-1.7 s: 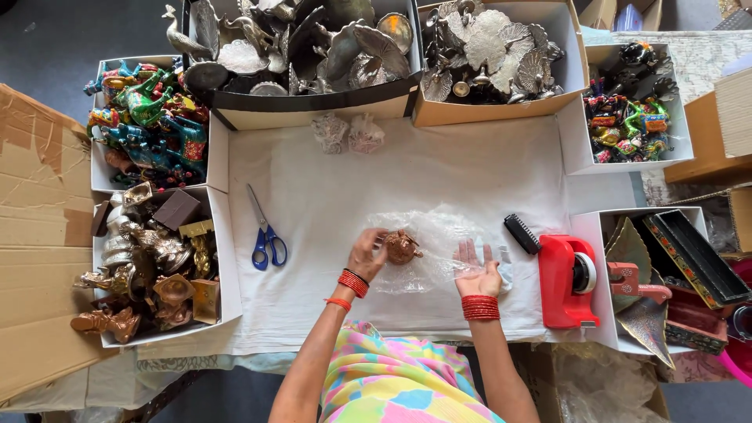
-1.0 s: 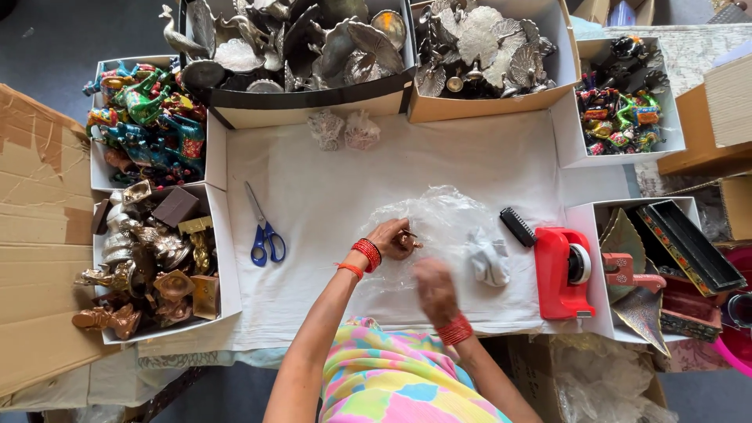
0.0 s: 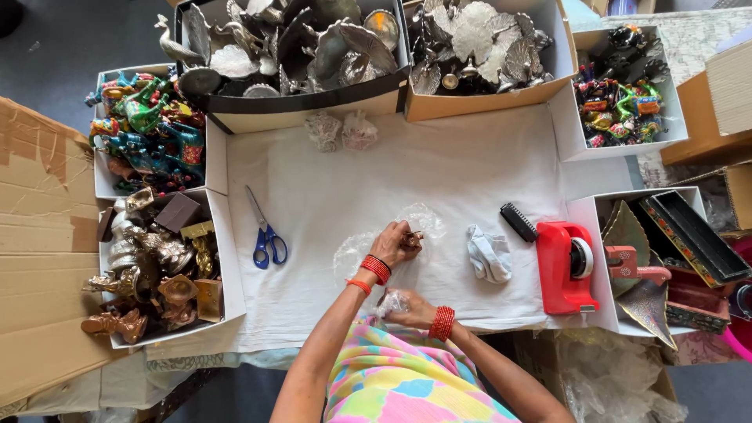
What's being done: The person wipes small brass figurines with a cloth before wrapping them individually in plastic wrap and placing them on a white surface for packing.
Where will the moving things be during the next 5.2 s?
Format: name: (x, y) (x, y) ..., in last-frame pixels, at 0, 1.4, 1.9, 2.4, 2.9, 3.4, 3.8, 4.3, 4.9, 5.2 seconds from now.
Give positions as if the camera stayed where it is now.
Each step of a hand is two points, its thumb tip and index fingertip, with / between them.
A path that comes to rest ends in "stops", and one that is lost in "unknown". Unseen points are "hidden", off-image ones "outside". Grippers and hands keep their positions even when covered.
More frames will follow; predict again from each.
clear plastic wrap sheet: (394, 256) (424, 237) (420, 227) (418, 237) (415, 241) (411, 238) (406, 235) (407, 237) (413, 243) (414, 243)
left hand: (417, 247)/(407, 232) (422, 226)/(410, 219) (419, 211)/(406, 205) (411, 212)/(397, 202) (403, 232)/(401, 221) (372, 209)/(358, 207) (370, 219)/(365, 216) (392, 206)/(389, 205) (415, 211)/(408, 220) (415, 221)/(409, 225)
right hand: (386, 316)/(382, 306) (443, 236)/(441, 223) (428, 243)/(447, 212) (444, 236)/(439, 236) (428, 237)/(428, 216) (404, 248)/(413, 228) (400, 253)/(408, 230) (389, 264)/(391, 241) (422, 281)/(424, 252) (436, 256)/(430, 248)

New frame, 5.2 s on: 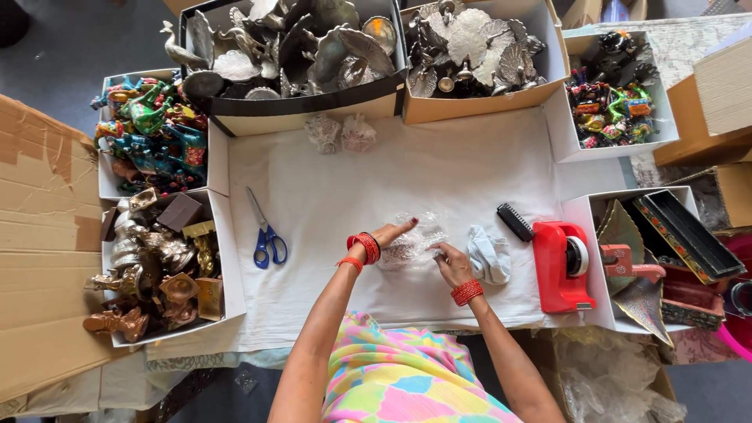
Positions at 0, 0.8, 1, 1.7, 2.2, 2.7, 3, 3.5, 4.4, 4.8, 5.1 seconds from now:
small copper-brown figurine: (403, 249) (399, 243) (400, 245) (389, 239) (388, 246) (391, 273) (378, 268) (359, 238) (357, 242) (355, 246) (345, 240)
clear plastic wrap sheet: (412, 243) (405, 236) (406, 235) (388, 233) (389, 242) (392, 273) (379, 268) (361, 236) (359, 244) stops
left hand: (413, 220)/(407, 226) (405, 255)/(404, 224) (406, 252)/(398, 233) (402, 250)/(396, 236) (400, 260)/(385, 238) (375, 264)/(376, 252) (386, 290)/(366, 244) (369, 245)/(359, 223) (370, 257)/(355, 222) (370, 261)/(353, 230) (361, 243)/(342, 228)
right hand: (435, 256)/(428, 248) (414, 238)/(407, 235) (418, 233)/(414, 223) (392, 224)/(389, 219) (404, 242)/(395, 232) (407, 264)/(401, 258) (403, 254)/(395, 254) (385, 248)/(391, 219) (374, 245)/(375, 237) (367, 244)/(373, 232) (394, 239)/(393, 226)

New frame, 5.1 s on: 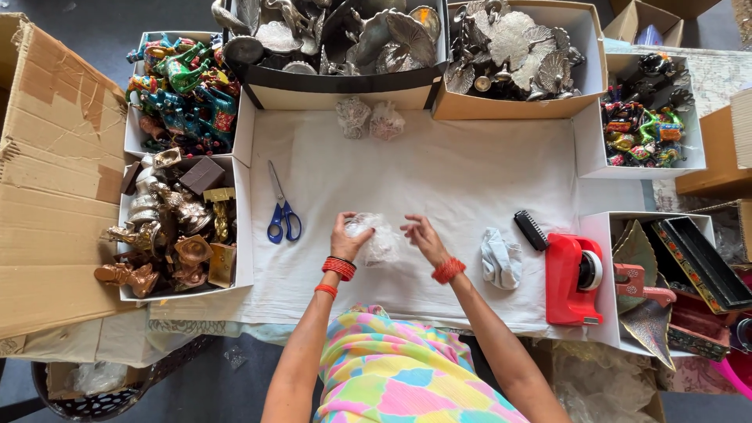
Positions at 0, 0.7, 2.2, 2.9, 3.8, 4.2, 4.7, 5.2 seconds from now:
small copper-brown figurine: (360, 227) (353, 226) (369, 232) (361, 233) (390, 242) (395, 245) (387, 238) (396, 235)
clear plastic wrap sheet: (371, 235) (372, 236) (372, 235) (362, 236) (390, 243) (395, 245) (394, 248) (399, 240)
left hand: (374, 231)/(356, 215) (364, 229)/(342, 213) (382, 247)/(364, 214) (375, 248)/(353, 211) (401, 254)/(391, 220) (407, 268)/(394, 220) (387, 235)/(384, 221) (392, 244)/(396, 221)
right hand: (406, 233)/(406, 219) (408, 234)/(407, 237) (389, 239)/(394, 226) (380, 240)/(374, 221) (402, 257)/(408, 231) (399, 250)/(403, 238) (412, 248)/(416, 231) (403, 240)/(402, 232)

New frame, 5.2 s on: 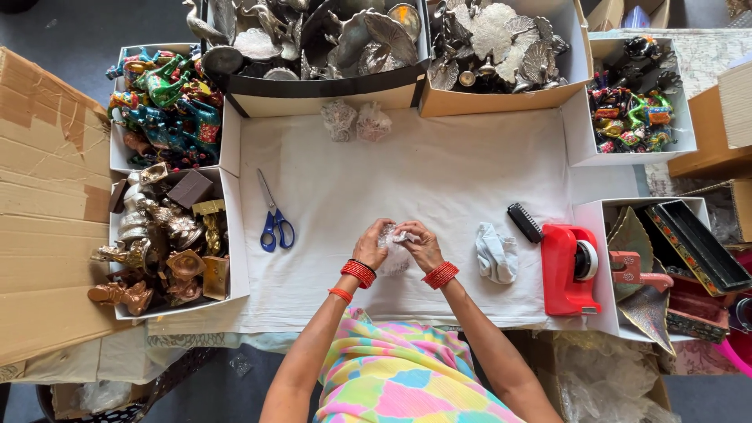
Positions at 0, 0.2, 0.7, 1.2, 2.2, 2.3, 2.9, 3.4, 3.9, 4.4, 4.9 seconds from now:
clear plastic wrap sheet: (392, 241) (394, 245) (390, 246) (386, 235) (394, 243) (396, 247) (389, 246) (393, 222) stops
left hand: (386, 246)/(389, 222) (380, 249)/(394, 226) (400, 246)/(388, 218) (391, 238)/(384, 217) (405, 251)/(397, 228) (401, 250)/(398, 228) (378, 253)/(378, 227) (397, 229)/(386, 208) (395, 237)/(387, 214) stops
right hand: (397, 241)/(395, 233) (394, 236)/(393, 230) (410, 213)/(411, 210) (397, 250)/(387, 229) (395, 239)/(404, 227) (402, 226)/(407, 221) (400, 270)/(415, 240) (555, 274)/(556, 271) (597, 302)/(595, 297) (601, 304)/(596, 304) (596, 317)/(591, 315)

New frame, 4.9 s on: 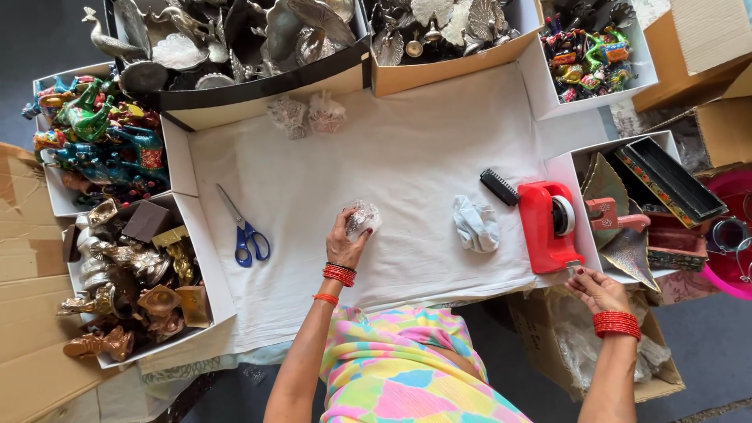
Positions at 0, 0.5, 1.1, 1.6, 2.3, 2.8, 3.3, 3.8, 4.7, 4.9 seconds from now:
right hand: (582, 272)/(577, 270) (573, 276)/(571, 273) (523, 285)/(520, 280) (382, 235)/(379, 231) (373, 229)/(370, 225) (369, 229)/(369, 222) (369, 224)/(383, 206) (370, 226)/(384, 212) (366, 227)/(385, 221) (369, 224)/(384, 218)

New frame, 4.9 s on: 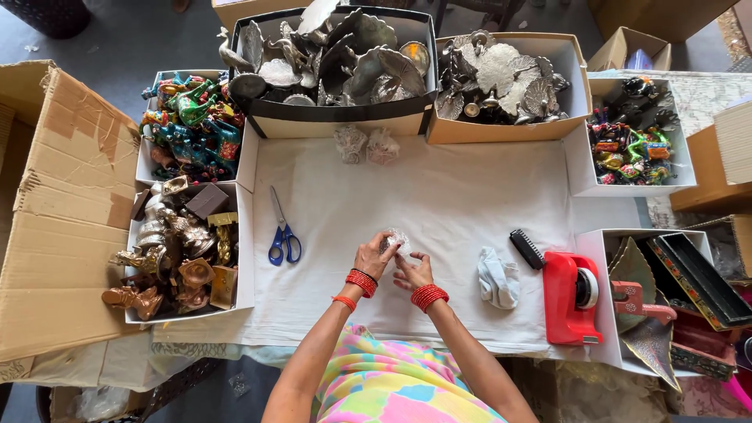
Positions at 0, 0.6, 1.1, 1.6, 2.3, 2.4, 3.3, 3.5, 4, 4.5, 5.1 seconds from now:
small copper-brown figurine: (396, 243) (397, 247) (402, 235) (409, 222) (419, 159) (424, 147) (423, 143) (423, 136) (412, 149) stops
clear plastic wrap sheet: (397, 243) (397, 247) (403, 235) (410, 221) (423, 159) (426, 147) (425, 143) (423, 136) (412, 149) stops
left hand: (400, 245)/(392, 235) (376, 250)/(371, 244) (390, 246)/(403, 219) (413, 247)/(390, 202) (422, 172)/(414, 147) (424, 160)/(419, 135) (415, 157)/(406, 128) (440, 176)/(431, 143) (440, 160)/(439, 148) (437, 161)/(444, 150) (368, 294)/(359, 265)
right hand: (397, 255)/(411, 254) (395, 269)/(419, 233) (409, 250)/(410, 219) (433, 249)/(448, 230) (426, 263)/(433, 242) (425, 265)/(432, 243) stops

